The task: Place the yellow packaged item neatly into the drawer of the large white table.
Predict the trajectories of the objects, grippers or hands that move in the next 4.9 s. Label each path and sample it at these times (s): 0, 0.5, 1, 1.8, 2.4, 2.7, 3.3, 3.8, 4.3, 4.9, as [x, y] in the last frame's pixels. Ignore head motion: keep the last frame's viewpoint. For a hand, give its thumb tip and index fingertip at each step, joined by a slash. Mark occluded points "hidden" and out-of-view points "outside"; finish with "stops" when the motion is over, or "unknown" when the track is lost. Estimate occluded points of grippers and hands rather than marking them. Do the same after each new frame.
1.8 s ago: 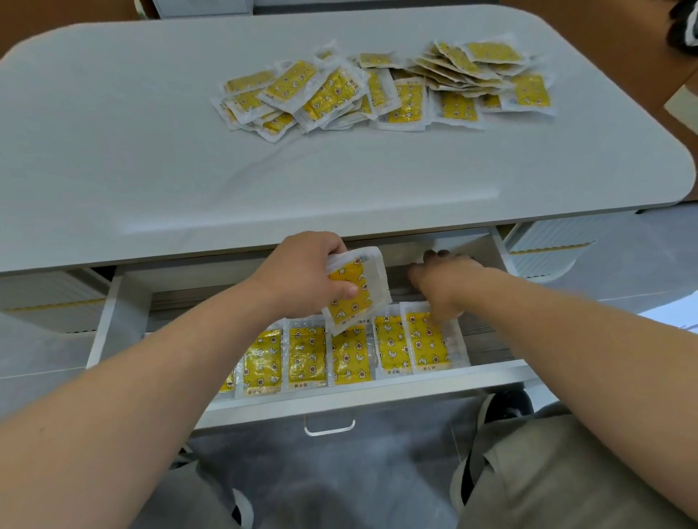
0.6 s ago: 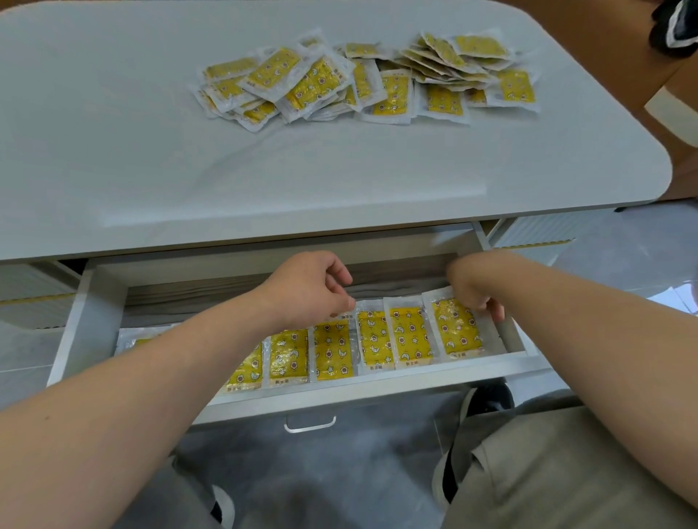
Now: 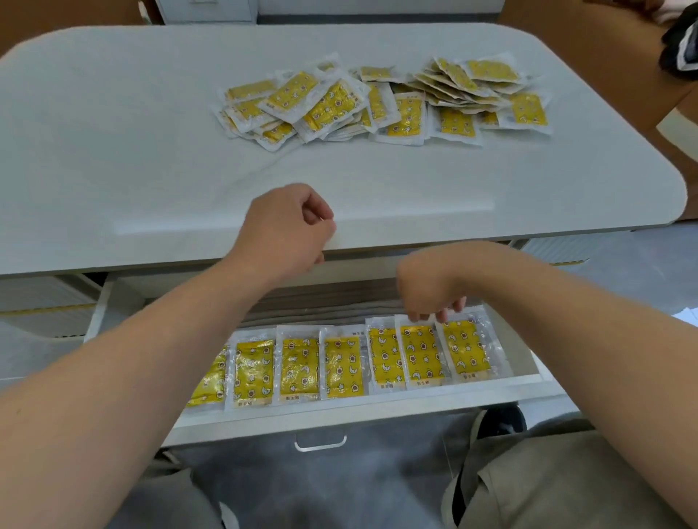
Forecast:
yellow sachet with white border: [292, 92] [292, 92] [286, 100] [254, 235] [252, 247] [221, 279] [148, 353] [151, 384] [152, 386] [127, 362]
yellow sachet with white border: [332, 106] [332, 106] [321, 126] [342, 210] [342, 231] [308, 283] [244, 348] [215, 368] [217, 370] [217, 376]
left hand: [328, 218]/[329, 217] [289, 164]/[260, 122] [298, 148]/[286, 113] [255, 226]/[253, 225] [271, 244]/[253, 215] [251, 274]/[240, 261] [168, 349]/[171, 343] [154, 377]/[181, 342] [160, 379]/[174, 327] [236, 239]/[225, 237]
right hand: [415, 305]/[424, 317] [330, 163]/[341, 130] [319, 124]/[339, 104] [341, 202]/[365, 175] [329, 224]/[344, 218] [323, 287]/[320, 273] [264, 340]/[253, 340] [231, 359]/[218, 342] [231, 358]/[220, 323] [290, 210]/[269, 208]

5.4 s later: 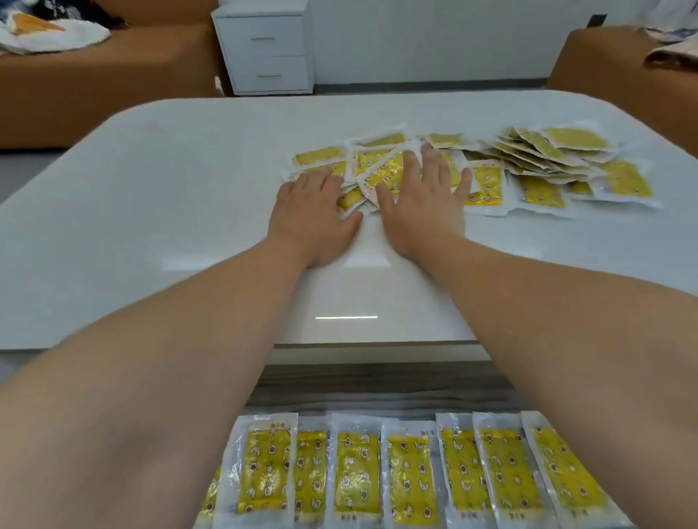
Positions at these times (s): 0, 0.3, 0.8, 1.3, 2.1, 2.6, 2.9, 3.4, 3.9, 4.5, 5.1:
yellow sachet with white border: [327, 171] [325, 175] [321, 201] [302, 244] [298, 471] [307, 475] stops
yellow sachet with white border: [389, 175] [394, 180] [406, 183] [415, 203] [385, 449] [373, 470] [359, 473] [358, 482] stops
yellow sachet with white border: hidden hidden [333, 182] [333, 182] [333, 182] [333, 182] [333, 182] [333, 182] [333, 182] [332, 184] [320, 211]
yellow sachet with white border: [485, 185] [485, 185] [485, 185] [485, 185] [485, 185] [485, 185] [485, 185] [485, 185] [485, 185] [485, 190] [475, 212]
left hand: [357, 213]/[336, 181] [355, 212]/[323, 189] [321, 209]/[302, 196] [306, 240]/[291, 239] [302, 446]/[303, 411] [303, 450]/[308, 409] [294, 443]/[307, 409] [339, 382]/[326, 379] [340, 270]/[321, 250] [363, 229]/[334, 185] [351, 243]/[321, 238]
right hand: [384, 185]/[412, 153] [386, 192]/[431, 160] [390, 197]/[444, 149] [418, 218]/[433, 186] [395, 461]/[365, 384] [385, 473]/[376, 451] [364, 485]/[367, 451] [376, 421]/[365, 433] [472, 265]/[483, 228] [455, 225]/[486, 214] [464, 214]/[486, 208]

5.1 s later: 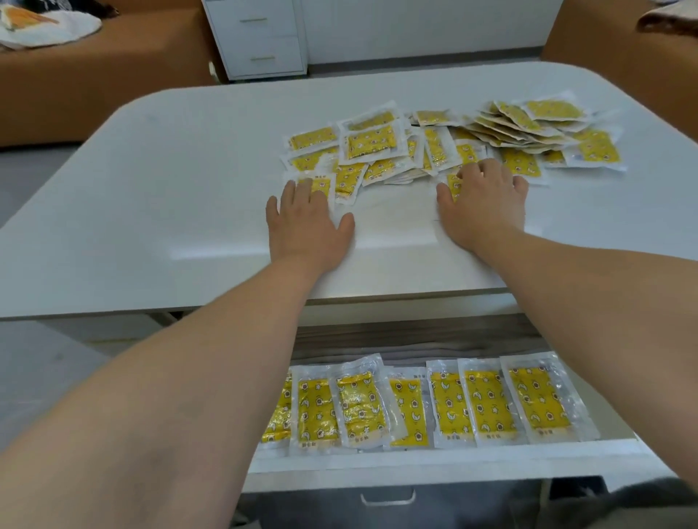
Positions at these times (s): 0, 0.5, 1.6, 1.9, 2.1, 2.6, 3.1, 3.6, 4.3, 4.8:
yellow sachet with white border: [317, 188] [318, 249] [385, 379] [415, 398] [409, 402] [403, 404] stops
yellow sachet with white border: [458, 182] [467, 217] [487, 368] [485, 386] [475, 394] [454, 402] stops
yellow sachet with white border: [348, 179] [348, 179] [348, 179] [348, 179] [348, 179] [348, 179] [348, 179] [348, 179] [336, 194] [359, 265]
yellow sachet with white border: [467, 154] [467, 154] [467, 154] [467, 154] [467, 154] [467, 154] [467, 154] [467, 154] [461, 190] [462, 245]
left hand: [346, 214]/[319, 212] [322, 264]/[310, 238] [396, 377]/[385, 360] [417, 398]/[405, 352] [409, 404]/[402, 356] [408, 404]/[392, 360] [405, 387]/[399, 351] [354, 212]/[333, 192] [348, 211]/[330, 192] [364, 272]/[352, 267]
right hand: [446, 183]/[467, 178] [468, 233]/[480, 205] [483, 353]/[447, 317] [490, 377]/[468, 336] [481, 386]/[464, 349] [459, 395]/[443, 360] [468, 374]/[459, 372] [483, 206]/[482, 189] [462, 197]/[471, 191] [462, 261]/[467, 219]

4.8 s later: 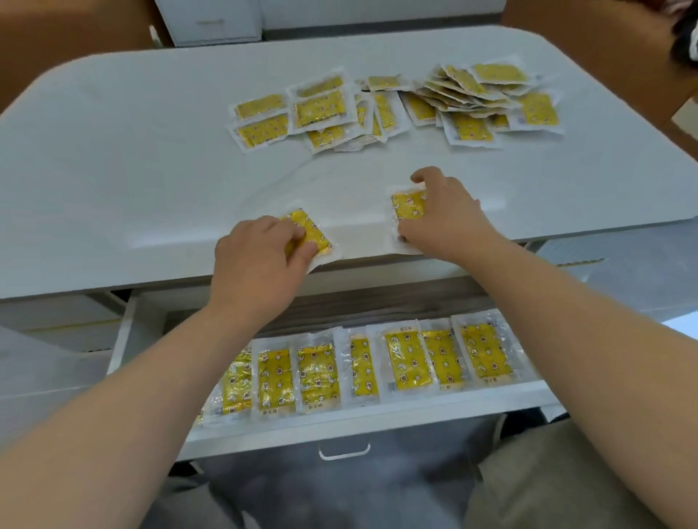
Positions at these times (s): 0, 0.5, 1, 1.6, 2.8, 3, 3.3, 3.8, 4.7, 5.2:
yellow sachet with white border: [306, 233] [313, 237] [364, 316] [395, 336] [438, 354] stops
yellow sachet with white border: [410, 209] [429, 229] [465, 314] [467, 351] [473, 350] stops
yellow sachet with white border: [263, 131] [263, 131] [263, 131] [263, 131] [263, 131] [263, 131] [263, 131] [276, 146] [287, 245] [288, 254]
yellow sachet with white border: [471, 127] [471, 127] [471, 127] [471, 127] [471, 127] [471, 127] [471, 127] [464, 124] [418, 213] [429, 261]
left hand: [312, 240]/[301, 236] [331, 251]/[293, 198] [366, 301]/[372, 293] [393, 327]/[392, 309] [448, 285]/[444, 284] [343, 185]/[338, 181] [308, 167]/[292, 144] [295, 155]/[269, 156] [290, 237]/[276, 234] [292, 249]/[279, 194]
right hand: [408, 224]/[413, 183] [401, 237]/[433, 190] [462, 310]/[445, 296] [463, 349]/[455, 329] [459, 292]/[465, 305] [455, 215]/[438, 226] [436, 183]/[442, 146] [437, 151]/[466, 142] [411, 225]/[437, 176] [414, 264]/[412, 229]

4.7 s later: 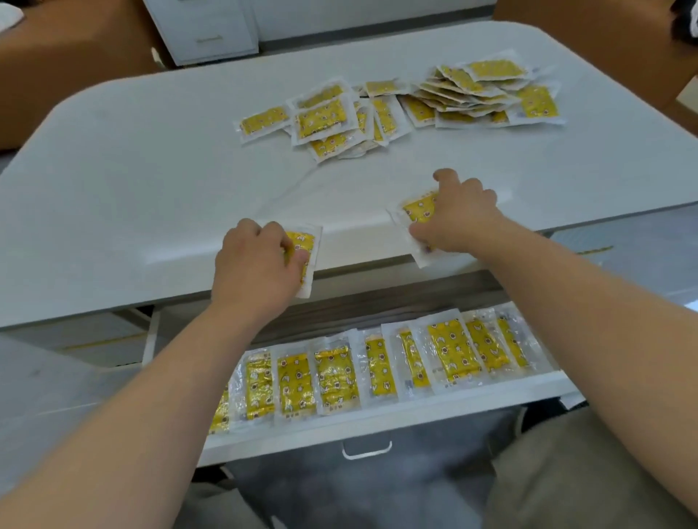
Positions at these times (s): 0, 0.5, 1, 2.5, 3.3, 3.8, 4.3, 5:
yellow sachet with white border: [298, 253] [299, 263] [313, 272] [401, 327] [495, 345] stops
yellow sachet with white border: [423, 214] [436, 261] [519, 326] [504, 342] hidden hidden hidden hidden
yellow sachet with white border: [322, 118] [322, 118] [322, 118] [322, 118] [322, 118] [322, 118] [331, 118] [320, 239]
yellow sachet with white border: [385, 116] [385, 116] [385, 116] [385, 116] [385, 116] [385, 116] [386, 118] [404, 217]
left hand: [301, 246]/[287, 243] [303, 257]/[287, 205] [329, 257]/[319, 218] [390, 319]/[389, 284] [366, 232]/[368, 222] [330, 147]/[304, 130] [347, 153]/[327, 121] [321, 248]/[314, 242]
right hand: [417, 226]/[440, 176] [422, 264]/[418, 230] [502, 324]/[471, 297] [429, 330]/[394, 310] [485, 318]/[481, 307] [419, 150]/[421, 145] [398, 117]/[407, 121] [436, 216]/[423, 201]

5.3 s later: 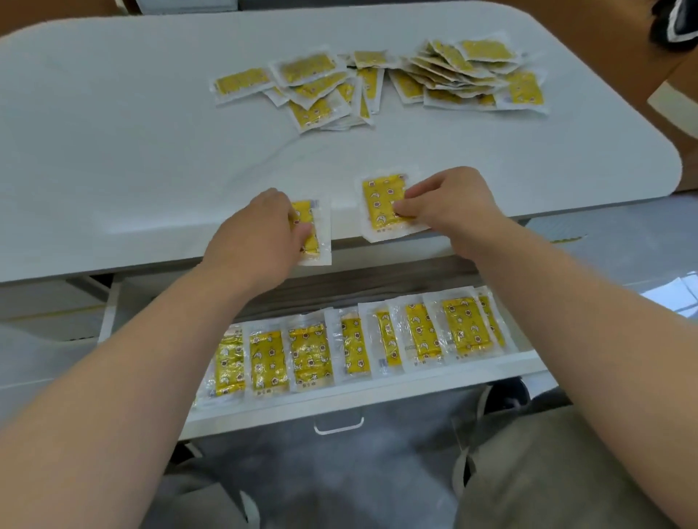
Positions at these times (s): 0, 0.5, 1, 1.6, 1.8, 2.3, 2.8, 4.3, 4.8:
yellow sachet with white border: [305, 229] [296, 250] [264, 340] [270, 359] stops
yellow sachet with white border: [386, 202] [378, 251] [327, 329] [312, 342] [314, 348] stops
yellow sachet with white border: [242, 81] [242, 81] [242, 81] [242, 81] [242, 81] [242, 81] [242, 81] [252, 227] [258, 241]
yellow sachet with white border: [312, 111] [312, 111] [312, 111] [312, 111] [312, 111] [312, 111] [312, 111] [326, 206] [328, 218]
left hand: [305, 222]/[288, 221] [300, 244]/[277, 252] [261, 323]/[261, 321] [276, 352]/[259, 324] [276, 354]/[263, 314] [282, 300]/[253, 307] [278, 164]/[252, 134] [240, 224]/[237, 221] [250, 240]/[243, 196]
right hand: [393, 202]/[406, 195] [383, 261]/[367, 228] [338, 320]/[324, 309] [327, 336]/[320, 320] [332, 344]/[326, 321] [321, 274]/[317, 285] [318, 149]/[327, 113] [323, 195]/[338, 203] [328, 219]/[327, 179]

